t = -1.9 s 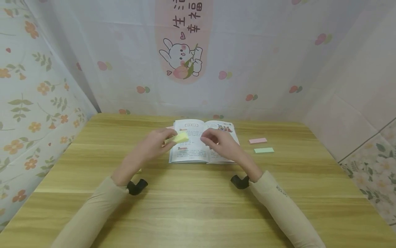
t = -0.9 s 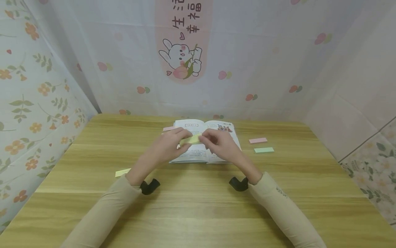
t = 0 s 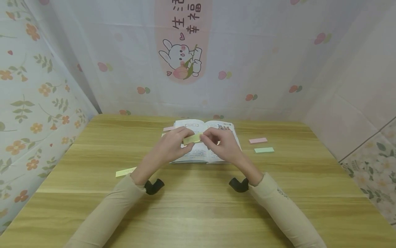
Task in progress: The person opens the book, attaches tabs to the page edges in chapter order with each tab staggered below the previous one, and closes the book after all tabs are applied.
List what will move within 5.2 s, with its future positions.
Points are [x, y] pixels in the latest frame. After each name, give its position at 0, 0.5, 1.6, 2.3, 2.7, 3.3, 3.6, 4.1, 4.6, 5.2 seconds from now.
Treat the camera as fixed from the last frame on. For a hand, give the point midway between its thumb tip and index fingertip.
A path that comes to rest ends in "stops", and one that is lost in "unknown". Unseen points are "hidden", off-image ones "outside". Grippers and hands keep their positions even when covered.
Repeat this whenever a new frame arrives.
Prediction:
yellow sticky tab pad: [192, 139] [199, 136] [222, 138] [244, 147] [254, 152] [259, 159] [261, 161] [267, 161] [271, 162] [273, 161]
single yellow sticky tab: hidden [207, 126] [244, 103] [267, 97] [274, 95] [278, 94] [279, 94] [281, 93] [279, 93] [275, 96]
left hand: [195, 140] [197, 139] [222, 141] [242, 148] [252, 153] [256, 159] [258, 161] [261, 163] [267, 163] [268, 156]
right hand: [204, 140] [220, 128] [257, 107] [279, 102] [286, 101] [291, 99] [292, 100] [293, 99] [292, 99] [287, 101]

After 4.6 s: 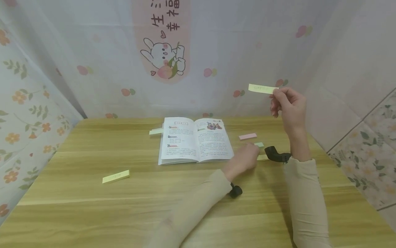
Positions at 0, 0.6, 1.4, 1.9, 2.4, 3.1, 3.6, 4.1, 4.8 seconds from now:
single yellow sticky tab: [263, 89] [259, 91] [250, 97] [244, 106] [236, 120] [232, 132] [232, 134] [231, 136] [231, 137]
left hand: [256, 159] [257, 152] [235, 145] [226, 143] [222, 142] [222, 141] [225, 142] [226, 145] [227, 145]
right hand: [276, 94] [271, 96] [261, 101] [254, 109] [246, 122] [242, 133] [241, 135] [241, 137] [244, 130]

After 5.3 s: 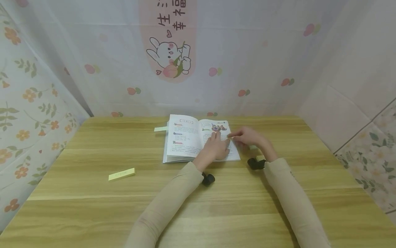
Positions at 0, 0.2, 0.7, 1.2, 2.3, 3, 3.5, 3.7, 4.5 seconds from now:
left hand: [232, 144] [232, 144] [232, 145] [232, 145] [226, 140] [212, 142] [202, 145] [198, 146] [192, 153]
right hand: [233, 139] [233, 140] [236, 143] [236, 141] [229, 130] [227, 138] [223, 141] [224, 144] [230, 151]

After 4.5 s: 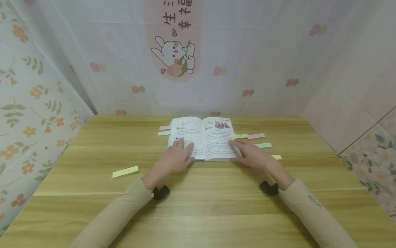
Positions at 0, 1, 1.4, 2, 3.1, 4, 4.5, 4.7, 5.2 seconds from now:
single yellow sticky tab: [239, 136] [240, 129] [239, 121] [234, 115] [214, 105] [193, 108] [183, 113] [177, 117] [168, 127]
left hand: [195, 152] [196, 153] [195, 153] [195, 153] [204, 128] [201, 120] [193, 127] [189, 129] [180, 140]
right hand: [233, 151] [236, 151] [232, 144] [233, 134] [215, 133] [202, 139] [203, 143] stops

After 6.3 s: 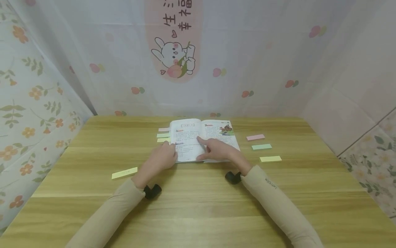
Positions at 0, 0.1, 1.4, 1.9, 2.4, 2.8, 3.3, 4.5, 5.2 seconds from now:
left hand: [175, 154] [175, 154] [187, 151] stops
right hand: [198, 148] [198, 149] [196, 147] [196, 135] [198, 128] [198, 129] [198, 132] [199, 143] [202, 148]

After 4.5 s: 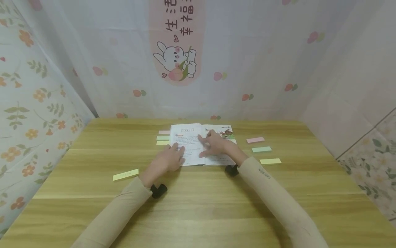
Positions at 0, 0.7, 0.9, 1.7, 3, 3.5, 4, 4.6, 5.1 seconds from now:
yellow sticky tab pad: [126, 175] [126, 175] [126, 175] [126, 175] [126, 175] [126, 175] [126, 175] [130, 171] [136, 160]
left hand: [186, 154] [186, 154] [186, 154] [186, 153] [164, 156] [153, 169] [139, 176] [135, 173] [140, 162]
right hand: [200, 145] [202, 150] stops

